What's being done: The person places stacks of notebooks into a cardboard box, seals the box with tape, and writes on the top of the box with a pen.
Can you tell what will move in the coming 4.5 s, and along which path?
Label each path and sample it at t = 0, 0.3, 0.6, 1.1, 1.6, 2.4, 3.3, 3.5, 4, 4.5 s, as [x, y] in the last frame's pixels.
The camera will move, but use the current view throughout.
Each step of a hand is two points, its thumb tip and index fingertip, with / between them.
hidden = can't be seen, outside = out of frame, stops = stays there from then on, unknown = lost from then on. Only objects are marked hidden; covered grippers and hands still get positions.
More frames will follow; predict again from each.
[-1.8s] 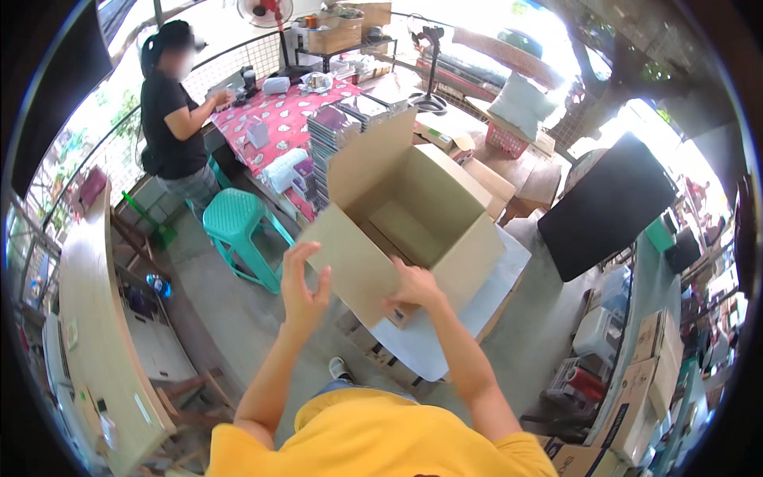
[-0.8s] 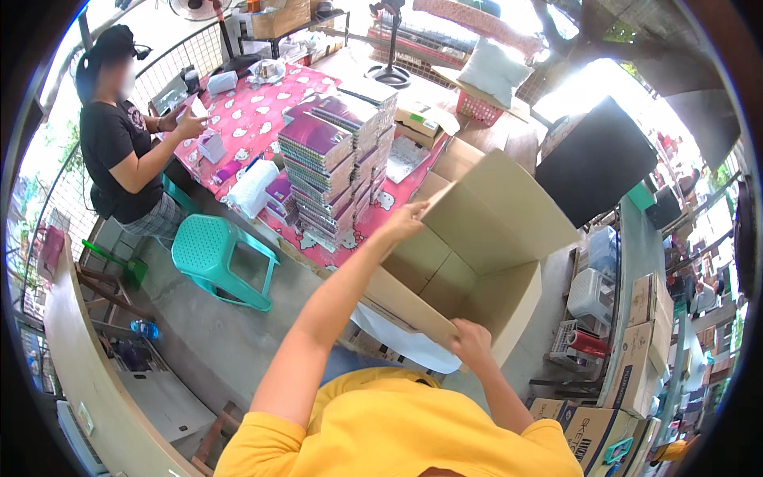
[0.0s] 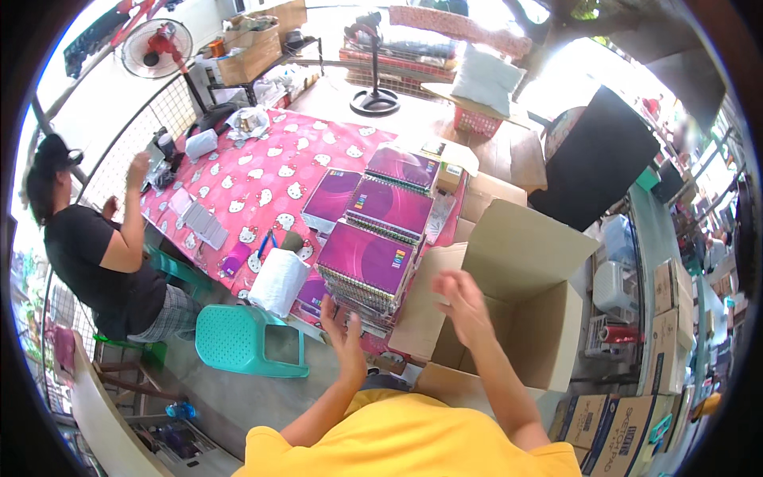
purple notebook pack: [364, 259] [357, 270] [363, 274] [510, 341] [486, 319] [458, 298] stops
purple notebook pack: [360, 286] [354, 297] [353, 300] [473, 328] [435, 310] [489, 307] [481, 304] stops
purple notebook pack: [391, 206] [391, 206] [391, 206] [391, 206] [391, 206] [391, 206] [391, 206] [391, 206] [386, 213] [428, 266]
purple notebook pack: hidden hidden hidden hidden hidden hidden hidden hidden [381, 243] [386, 288]
left hand: [358, 316]/[332, 296] [322, 289]/[314, 279] [357, 317]/[338, 298] [482, 366]/[453, 293] [404, 312]/[431, 307] [464, 374]/[468, 332] [459, 375]/[447, 361] [433, 357]/[428, 332] [371, 216]/[371, 218] [375, 259]/[413, 240]
right hand: [450, 279]/[441, 274] [424, 267]/[408, 270] [394, 288]/[392, 277] [511, 336]/[486, 327] [495, 308]/[500, 303] [485, 303]/[496, 298] [455, 320]/[470, 295] [471, 280]/[477, 270] [394, 227]/[415, 205] [471, 367]/[515, 316]

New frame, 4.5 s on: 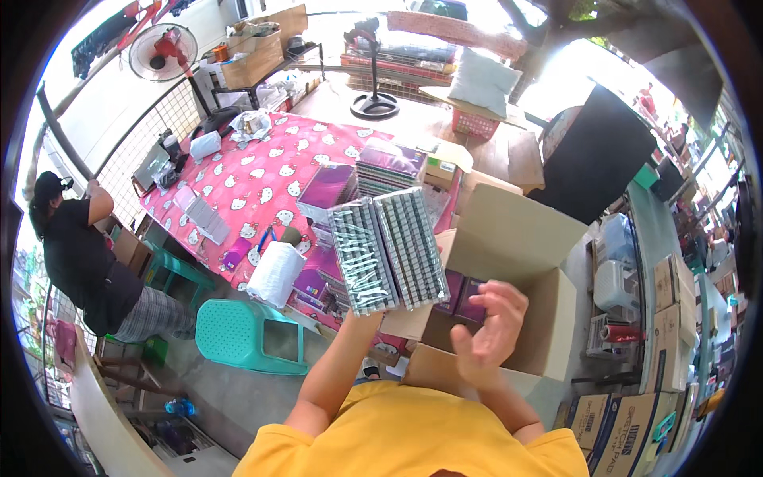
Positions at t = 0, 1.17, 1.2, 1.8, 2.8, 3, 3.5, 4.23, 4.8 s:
purple notebook pack: [411, 248] hidden hidden [436, 324] stops
purple notebook pack: [362, 256] [461, 300] [470, 301] [460, 339] stops
purple notebook pack: [392, 159] [392, 159] [392, 159] [392, 159] [445, 201] [467, 235] [504, 299] stops
purple notebook pack: hidden [386, 175] [386, 175] [386, 175] [402, 209] [424, 238] [435, 287] [514, 329] [491, 344]
left hand: [361, 241]/[397, 224] [431, 307]/[417, 280] [441, 309]/[423, 273] [355, 279]/[342, 257] [424, 232]/[380, 189] [442, 271]/[394, 212] [412, 291]/[441, 290] [461, 295]/[456, 272] [347, 299]/[320, 288]
right hand: [446, 334]/[489, 283] [469, 293]/[461, 280] [470, 295]/[468, 280] [471, 339]/[478, 337] [426, 214]/[438, 184] [489, 250]/[469, 221] [482, 317]/[509, 289] [489, 327]/[495, 308] [466, 308]/[474, 294]

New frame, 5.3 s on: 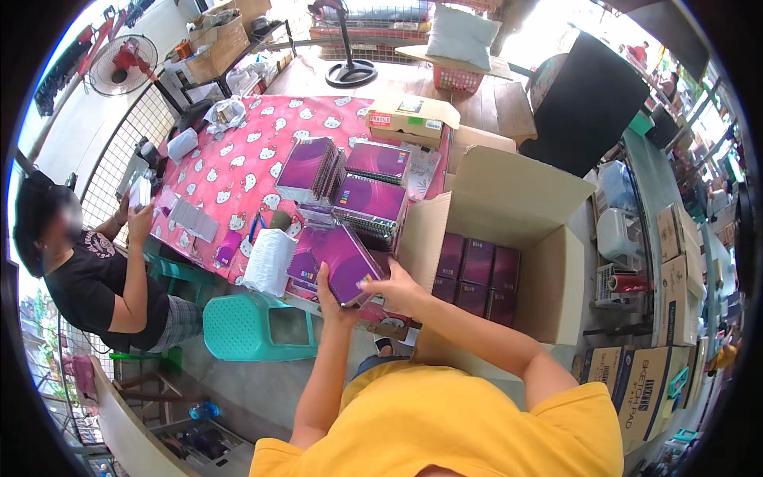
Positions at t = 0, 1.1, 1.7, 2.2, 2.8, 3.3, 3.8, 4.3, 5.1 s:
purple notebook pack: [348, 265] [485, 267] [466, 257] [451, 249] stops
purple notebook pack: [358, 281] [378, 271] [482, 251] stops
purple notebook pack: [305, 165] [305, 165] [305, 165] [305, 165] [305, 165] [327, 153] [452, 229] [453, 297] [444, 296]
purple notebook pack: hidden hidden hidden [323, 176] [323, 176] [295, 158] [408, 227] [369, 251] [479, 308]
left hand: [321, 264]/[343, 255] [341, 272]/[400, 261] [439, 259]/[432, 240] [325, 281]/[326, 271] [255, 183]/[276, 182] [264, 171]/[264, 153] [423, 256]/[386, 199] [369, 262]/[367, 241] [340, 250]/[306, 236]
right hand: [360, 276]/[379, 257] [487, 261]/[490, 252] [498, 245]/[496, 232] [459, 280]/[478, 244] [349, 156]/[355, 156] [360, 140]/[342, 146] [478, 214]/[461, 194] [444, 302]/[460, 276] [474, 314]/[491, 303]

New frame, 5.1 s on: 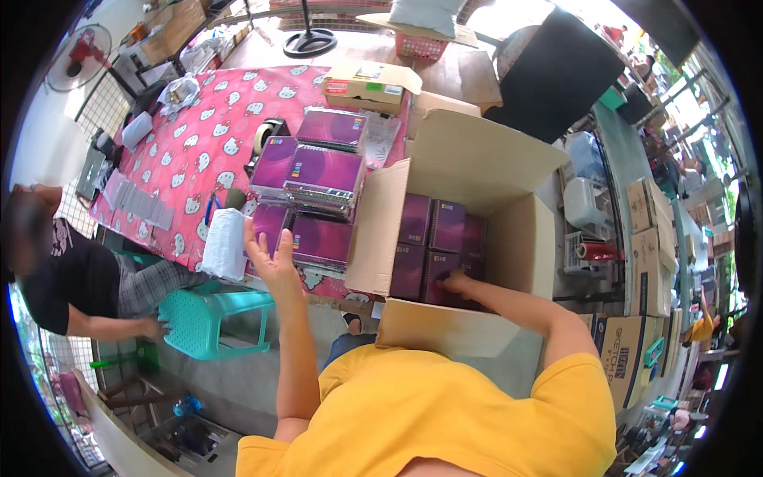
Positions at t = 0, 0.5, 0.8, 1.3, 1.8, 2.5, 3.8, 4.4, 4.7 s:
purple notebook pack: [267, 229] [267, 229] [245, 268] [322, 255] [486, 232] hidden [477, 230] stops
purple notebook pack: hidden [276, 253] [269, 279] [293, 269] [345, 258] [465, 239] [473, 287] stops
purple notebook pack: [324, 171] [324, 171] [324, 171] [324, 171] [324, 171] [324, 171] [319, 191] [417, 185] [448, 222]
purple notebook pack: hidden hidden hidden hidden hidden [317, 196] [309, 211] [376, 187] [357, 246]
left hand: [287, 231]/[252, 220] [257, 248]/[255, 253] [248, 282]/[241, 276] [293, 308]/[237, 260] [320, 269]/[342, 248] [452, 239]/[429, 208] [315, 198]/[299, 191] [381, 225]/[336, 172] [316, 242]/[352, 224]
right hand: [438, 284]/[455, 271] [314, 279]/[305, 283] [289, 285]/[290, 286] [359, 237]/[317, 239] [470, 243]/[498, 199] [462, 241]/[479, 173] [330, 191]/[339, 180] [415, 185]/[380, 175] [471, 220]/[449, 225]

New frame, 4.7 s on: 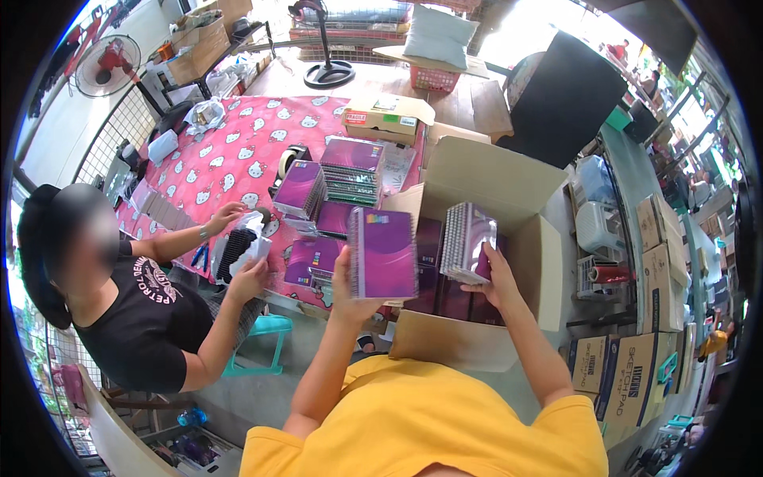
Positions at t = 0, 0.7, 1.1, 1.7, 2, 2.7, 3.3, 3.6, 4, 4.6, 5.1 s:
purple notebook pack: [467, 242] [435, 233] stops
purple notebook pack: [383, 254] [490, 249] [467, 240] hidden hidden hidden [469, 239] stops
purple notebook pack: [352, 155] [352, 155] [352, 155] [352, 155] [362, 153] [466, 259] [437, 276] [425, 283] stops
purple notebook pack: hidden hidden [353, 173] [353, 173] [350, 172] [359, 249] [433, 261] [479, 285] [461, 288] stops
purple notebook pack: [298, 185] [298, 185] [298, 185] [298, 185] [298, 185] [298, 185] [298, 185] [298, 185] [298, 185] [307, 189] [387, 195]
purple notebook pack: hidden hidden hidden hidden hidden hidden hidden [300, 203] [300, 203] [292, 201] [346, 214]
left hand: [345, 248]/[379, 235] [389, 247]/[365, 220] [327, 276]/[300, 277] [348, 185]/[355, 186] [352, 172]/[337, 174] [320, 255]/[356, 231] [425, 276]/[405, 243] [352, 260]/[332, 239] [278, 243]/[271, 234] [279, 207]/[284, 205] [352, 225]/[319, 179]
right hand: [488, 239]/[468, 245] [496, 234]/[493, 229] [456, 272]/[475, 227] [353, 122]/[358, 121] [361, 147]/[369, 154] [483, 241]/[464, 248] [460, 254]/[441, 255] [481, 282]/[483, 285] [439, 262]/[438, 265] [293, 176]/[316, 180] [402, 210]/[393, 167]

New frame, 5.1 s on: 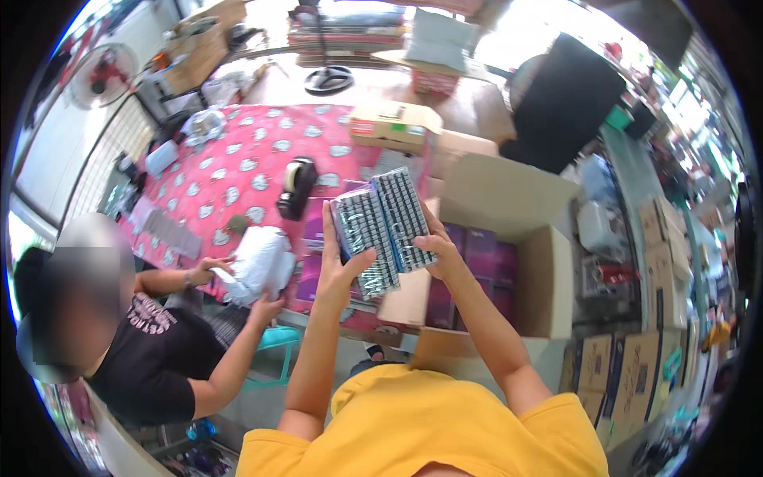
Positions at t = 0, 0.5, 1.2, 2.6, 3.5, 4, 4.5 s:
purple notebook pack: [404, 219] [511, 257] stops
purple notebook pack: [364, 242] [408, 287] [516, 289] [509, 309] stops
purple notebook pack: [354, 277] [354, 277] [354, 277] [348, 295] [473, 244] [459, 250] [459, 250]
purple notebook pack: hidden hidden [365, 304] [337, 311] [368, 309] [496, 282] [491, 250]
left hand: [371, 254]/[331, 204] [380, 291]/[404, 265] [455, 269]/[438, 236] [338, 299]/[336, 291] [333, 299]/[380, 275] [461, 279]/[456, 247] unknown
right hand: [422, 236]/[408, 189] [502, 291]/[510, 250] [520, 300]/[520, 258] [329, 287]/[348, 282] [484, 235]/[484, 230] [503, 250]/[495, 233] [475, 280]/[482, 233]

